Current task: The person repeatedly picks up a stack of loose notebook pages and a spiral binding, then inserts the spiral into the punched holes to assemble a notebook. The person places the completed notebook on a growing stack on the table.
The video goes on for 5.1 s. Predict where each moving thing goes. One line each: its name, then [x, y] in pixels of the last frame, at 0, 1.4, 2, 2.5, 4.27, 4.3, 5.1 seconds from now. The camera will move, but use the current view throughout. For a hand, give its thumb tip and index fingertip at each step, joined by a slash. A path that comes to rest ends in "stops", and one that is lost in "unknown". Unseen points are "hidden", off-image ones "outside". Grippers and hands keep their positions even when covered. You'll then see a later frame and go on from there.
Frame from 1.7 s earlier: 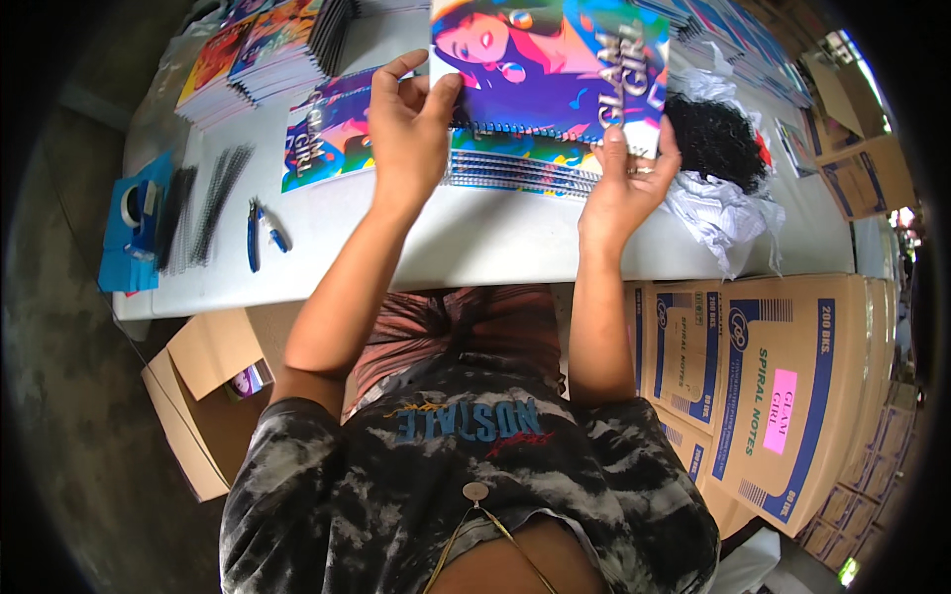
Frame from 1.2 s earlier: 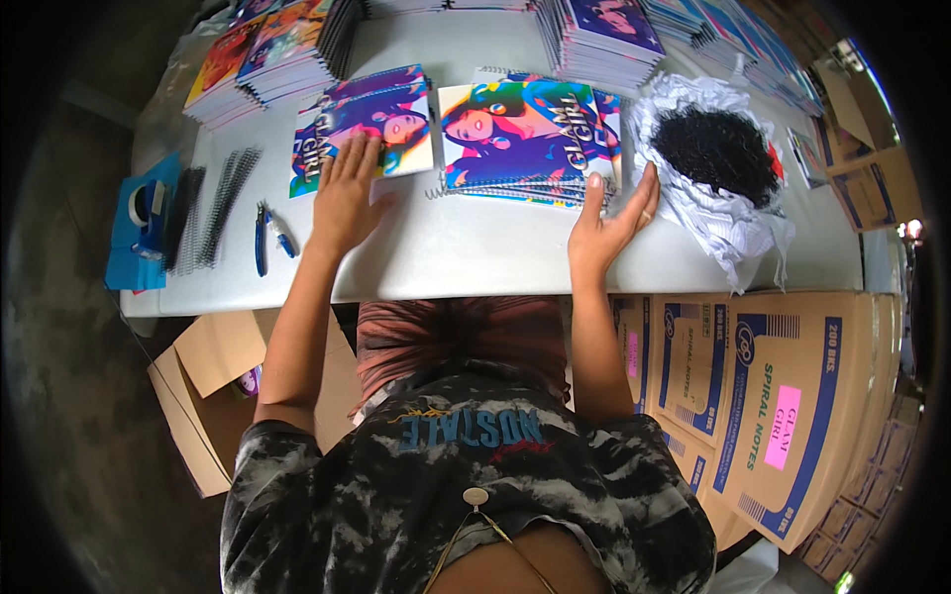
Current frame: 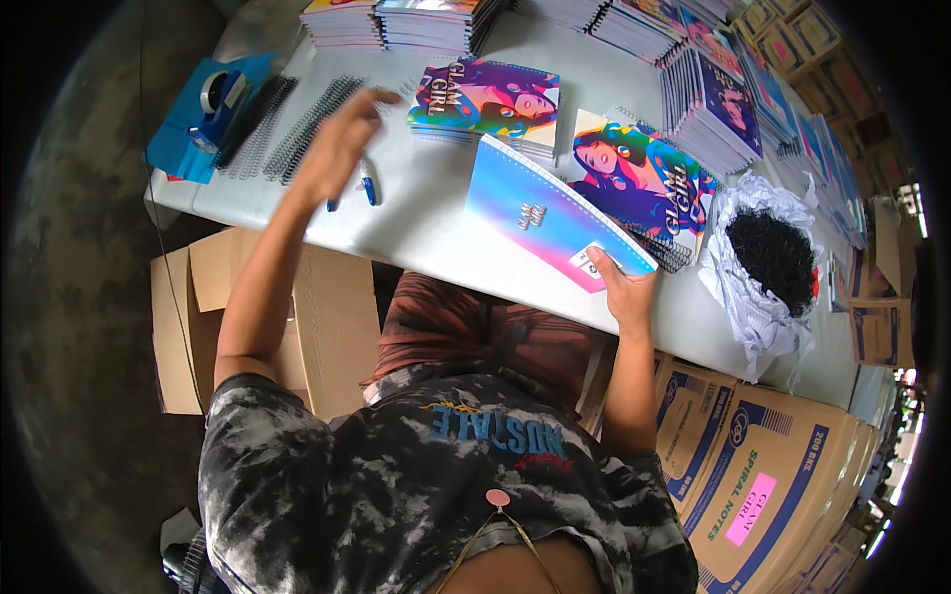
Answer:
Glam Girl notebook: [547, 220] [548, 229] [546, 232] [522, 243] [487, 252] [488, 265] [542, 243]
black spiral binding coil: [364, 119] [420, 142] [426, 144] [408, 142] [406, 181] [404, 184] [490, 155]
left hand: [387, 116]/[390, 109] [467, 156]/[467, 134] [478, 159]/[480, 128] [470, 246]/[435, 143] [480, 309]/[483, 230] [481, 295]/[478, 219] [527, 308]/[496, 193]
right hand: [595, 248]/[598, 226] [588, 252]/[589, 228] [575, 265]/[576, 238] [554, 276]/[552, 249] [500, 268]/[492, 233] [496, 270]/[487, 234] [469, 300]/[495, 194]

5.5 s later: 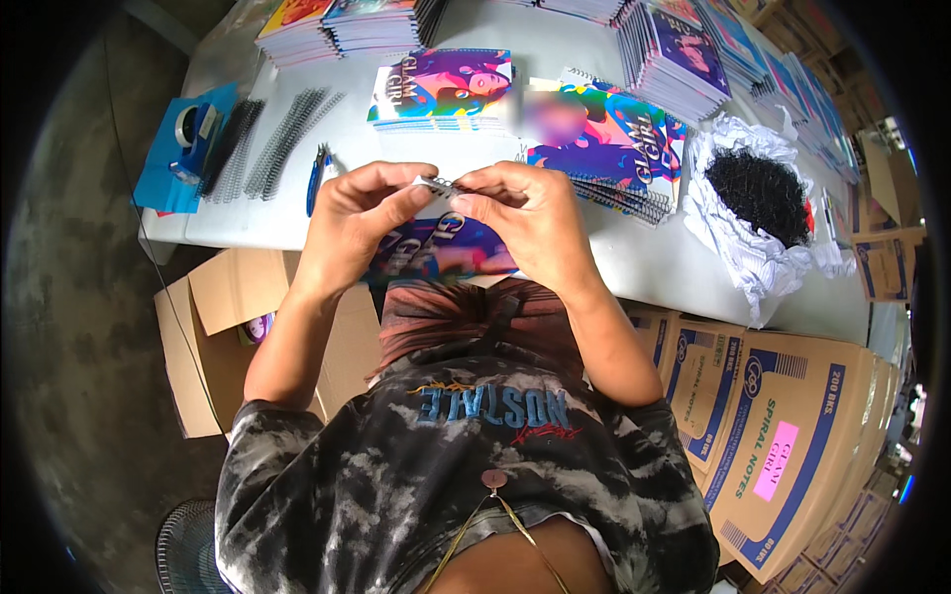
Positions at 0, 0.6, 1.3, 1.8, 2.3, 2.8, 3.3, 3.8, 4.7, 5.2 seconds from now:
Glam Girl notebook: [443, 241] [478, 238] [619, 138] [631, 132] [615, 134] stops
Glam Girl notebook: [443, 85] [443, 85] [443, 85] [443, 85] [443, 85] [443, 85] [410, 82] [501, 188] stops
black spiral binding coil: [483, 198] [536, 226] hidden hidden hidden hidden hidden hidden hidden hidden
black spiral binding coil: hidden hidden hidden hidden hidden hidden hidden [286, 138] [377, 177] [369, 158]
left hand: [422, 193]/[427, 175] [450, 198]/[442, 187] [538, 135]/[514, 108] [539, 110]/[533, 123] [537, 112]/[528, 132] [551, 116]/[536, 121] [392, 116]/[402, 105] [294, 128]/[278, 125] [427, 168]/[416, 136] [406, 113]/[404, 151]
right hand: [456, 204]/[461, 188] [474, 217]/[489, 201] [663, 180]/[677, 166] [654, 173]/[682, 172] [658, 175]/[672, 171] [660, 173]/[674, 172] [549, 195]/[577, 153] [548, 199]/[554, 183] stops

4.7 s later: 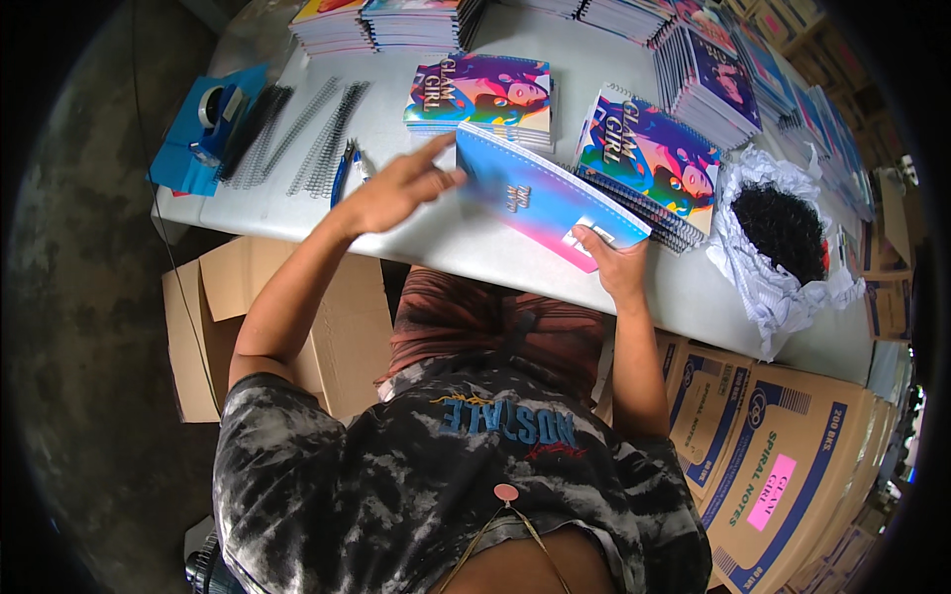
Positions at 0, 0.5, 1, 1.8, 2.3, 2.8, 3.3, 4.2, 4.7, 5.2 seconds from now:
Glam Girl notebook: [536, 200] [536, 200] [527, 204] [488, 253] [478, 244] [481, 232] [482, 244] [468, 263] [570, 157] [669, 159]
black spiral binding coil: [409, 178] [403, 158] [404, 137] [379, 184] [405, 188] [428, 189] [434, 208] [493, 198] hidden hidden
left hand: [463, 176]/[451, 140] [446, 115]/[439, 154] [449, 147]/[455, 130] [466, 295]/[439, 205] [476, 313]/[471, 247] [483, 344]/[503, 275] [517, 307]/[498, 189] [430, 190]/[437, 173] [455, 88]/[403, 25] [590, 144]/[583, 138]
right hand: [579, 229]/[583, 211] [580, 226]/[581, 207] [577, 232]/[570, 205] [522, 275]/[520, 245] [524, 273]/[520, 245] [517, 257]/[514, 227] [491, 263]/[483, 223] [466, 195]/[469, 192] [665, 153]/[694, 136] [691, 219]/[716, 208]

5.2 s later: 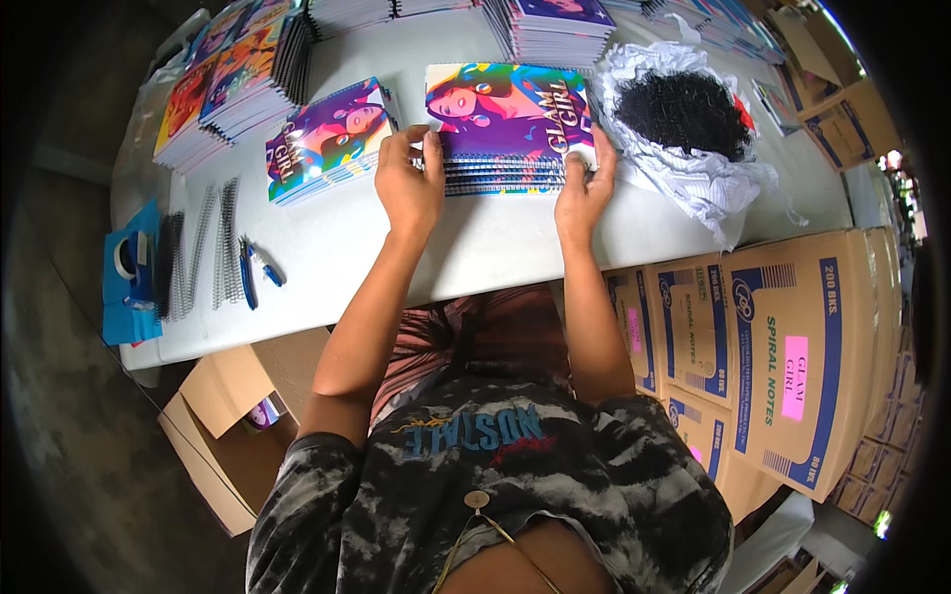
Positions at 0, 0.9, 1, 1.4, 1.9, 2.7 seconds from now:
Glam Girl notebook: [508, 111] [481, 117] stops
Glam Girl notebook: [330, 138] [373, 163] [405, 201] [414, 217] [415, 214] [415, 222]
black spiral binding coil: hidden hidden hidden [232, 233] [205, 236] [231, 232]
left hand: [434, 138]/[427, 135] [283, 262]/[270, 223] [241, 224]/[223, 204] [230, 216]/[220, 221] [206, 205]/[209, 200] [293, 214]/[290, 203]
right hand: [574, 153]/[596, 129] [456, 173]/[452, 141] [447, 197]/[450, 188] [445, 222]/[437, 184] [446, 217]/[436, 183] [445, 225]/[433, 199]

